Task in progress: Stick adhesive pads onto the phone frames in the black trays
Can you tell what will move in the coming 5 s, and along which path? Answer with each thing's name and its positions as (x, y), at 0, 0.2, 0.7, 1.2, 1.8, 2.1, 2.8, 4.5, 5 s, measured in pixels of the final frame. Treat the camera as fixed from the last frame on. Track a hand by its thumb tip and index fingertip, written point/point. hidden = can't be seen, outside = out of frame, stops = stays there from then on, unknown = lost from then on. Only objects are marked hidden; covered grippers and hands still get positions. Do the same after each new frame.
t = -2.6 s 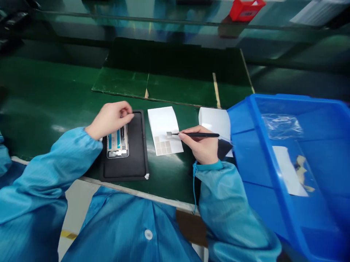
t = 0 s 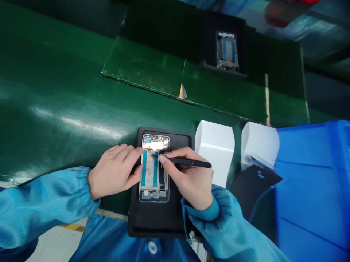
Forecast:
black tweezers: (186, 162) (185, 162) (185, 162) (188, 159) (187, 156) (188, 155) (288, 166) (257, 163) (256, 165)
black tray with phone frame: (160, 182) (160, 182) (160, 182) (160, 182) (160, 182) (164, 194) (86, 147) (64, 132) (64, 132)
black tray with phone frame: (224, 45) (224, 45) (224, 45) (224, 45) (224, 45) (224, 45) (224, 45) (196, 34) (162, 87)
left hand: (140, 164)/(143, 154) (141, 165)/(145, 153) (142, 167)/(149, 154) (139, 165)/(150, 153) (139, 167)/(144, 152) (138, 164)/(141, 152) (66, 119)/(65, 101) (172, 51)/(163, 56) unknown
right hand: (161, 156)/(166, 157) (161, 156)/(166, 157) (161, 157)/(165, 158) (165, 153)/(169, 153) (166, 153)/(170, 153) (168, 152)/(171, 152) (259, 155)/(261, 153) (258, 157)/(250, 159) (259, 157)/(250, 160)

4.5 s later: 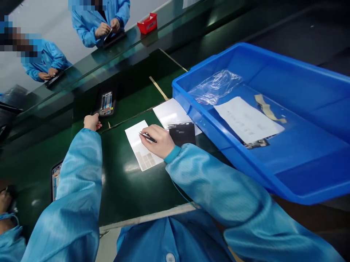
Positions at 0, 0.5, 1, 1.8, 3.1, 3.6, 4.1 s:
black tweezers: (148, 137) (148, 138) (154, 130) (149, 146) (150, 146) (152, 142) (151, 142)
black tray with phone frame: (106, 100) (104, 131) (102, 172) (118, 178) stops
right hand: (143, 135)/(142, 138) (144, 134)/(143, 138) (143, 131)/(145, 130) (142, 152)/(142, 151) (141, 153)/(144, 150) (141, 150)/(145, 147) (139, 150)/(144, 146)

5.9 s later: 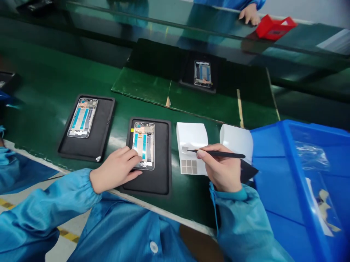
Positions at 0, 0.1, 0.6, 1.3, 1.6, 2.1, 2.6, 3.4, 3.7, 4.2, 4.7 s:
black tweezers: (218, 154) (206, 151) (169, 140) (168, 142) (168, 142) (168, 143) (167, 142) (170, 141) (170, 141) (168, 140) (171, 137)
black tray with phone frame: (149, 156) (150, 158) (152, 162) stops
small grey adhesive pad: (185, 149) (174, 150) (147, 141) (147, 141) (147, 142) (147, 142) (147, 141) (148, 140) hidden hidden hidden
left hand: (139, 171)/(140, 162) (142, 173)/(143, 166) (141, 166)/(142, 159) (138, 158)/(139, 144) (138, 158)/(140, 144) (138, 158)/(139, 144) (138, 159)/(141, 143) (140, 159)/(144, 143) (141, 160)/(145, 146) (140, 157)/(144, 143) (130, 150)/(125, 151)
right hand: (193, 150)/(198, 148) (185, 149)/(190, 148) (151, 140)/(157, 140) (151, 141)/(155, 142) (151, 142)/(155, 142) (151, 141)/(155, 142) (151, 142)/(155, 142) (154, 139)/(158, 140) (154, 139)/(158, 139) (154, 138)/(157, 139) (158, 136)/(160, 137)

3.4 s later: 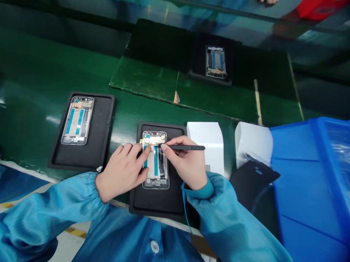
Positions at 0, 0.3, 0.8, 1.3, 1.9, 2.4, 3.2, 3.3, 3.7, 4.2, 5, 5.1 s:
black tweezers: (182, 147) (182, 147) (179, 146) (184, 143) outside (323, 237) (339, 255) (342, 257) outside outside outside outside
black adhesive strip sheet: (253, 184) (253, 184) (253, 184) (253, 184) (253, 184) (253, 184) (250, 204) (256, 207) (265, 222) (265, 232) (284, 247) (278, 245)
left hand: (146, 167)/(150, 147) (147, 168)/(151, 151) (146, 165)/(150, 147) (135, 157)/(128, 157) (179, 165)/(170, 160) (260, 153)/(263, 140) (278, 188)/(275, 178) (282, 188)/(276, 182) (287, 196)/(280, 190) (286, 203)/(261, 197) (289, 217)/(276, 208) (285, 219)/(282, 205)
right hand: (163, 145)/(167, 145) (163, 144)/(167, 144) (163, 144)/(167, 144) (168, 142)/(170, 142) (316, 195)/(316, 187) (293, 212)/(299, 210) (304, 223)/(312, 224) (305, 226)/(319, 229) (324, 237)/outside (314, 232)/outside (294, 221)/(318, 231) (299, 219)/(314, 227)

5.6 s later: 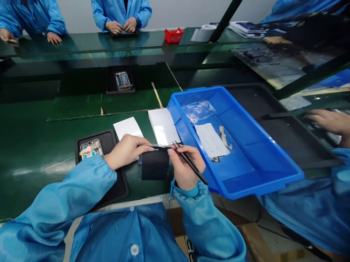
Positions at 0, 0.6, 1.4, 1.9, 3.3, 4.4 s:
black tweezers: (190, 163) (188, 169) (192, 172) (189, 172) (186, 150) (102, 139)
black adhesive strip sheet: (155, 163) (154, 168) (151, 170) (151, 170) (160, 168) (158, 152)
left hand: (153, 148)/(152, 150) (164, 151)/(163, 150) (162, 152)/(162, 154) (162, 154)/(161, 155) (156, 146)/(153, 139) (85, 154)/(88, 149)
right hand: (170, 149)/(177, 150) (168, 152)/(174, 153) (168, 161)/(175, 160) (167, 160)/(172, 160) (167, 146)/(173, 147) (89, 145)/(96, 146)

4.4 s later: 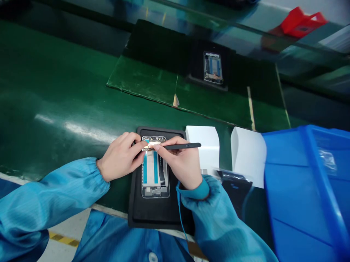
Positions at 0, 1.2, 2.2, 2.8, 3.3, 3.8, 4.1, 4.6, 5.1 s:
black tweezers: (178, 146) (177, 147) (178, 148) (231, 167) (217, 170) (204, 175) (199, 177) (197, 173) (302, 188)
black tray with phone frame: (160, 178) (160, 178) (160, 178) (165, 186) (118, 176) (80, 157) (80, 157) (80, 157) hidden
black tray with phone frame: (210, 65) (210, 65) (210, 65) (210, 65) (210, 65) (210, 65) (216, 59) (189, 67) (145, 81)
left hand: (143, 151)/(146, 145) (143, 151)/(147, 145) (144, 161)/(149, 149) (134, 161)/(125, 164) (86, 140)/(77, 147) (148, 88)/(144, 78) (199, 85)/(200, 75) (175, 74)/(169, 74) (115, 74)/(117, 56)
right hand: (155, 145)/(162, 148) (154, 146)/(160, 148) (158, 145)/(163, 147) (197, 157)/(198, 156) (194, 160)/(195, 160) (192, 166)/(190, 168) (192, 168)/(189, 168) (189, 168)/(185, 168) (264, 171)/(260, 161)

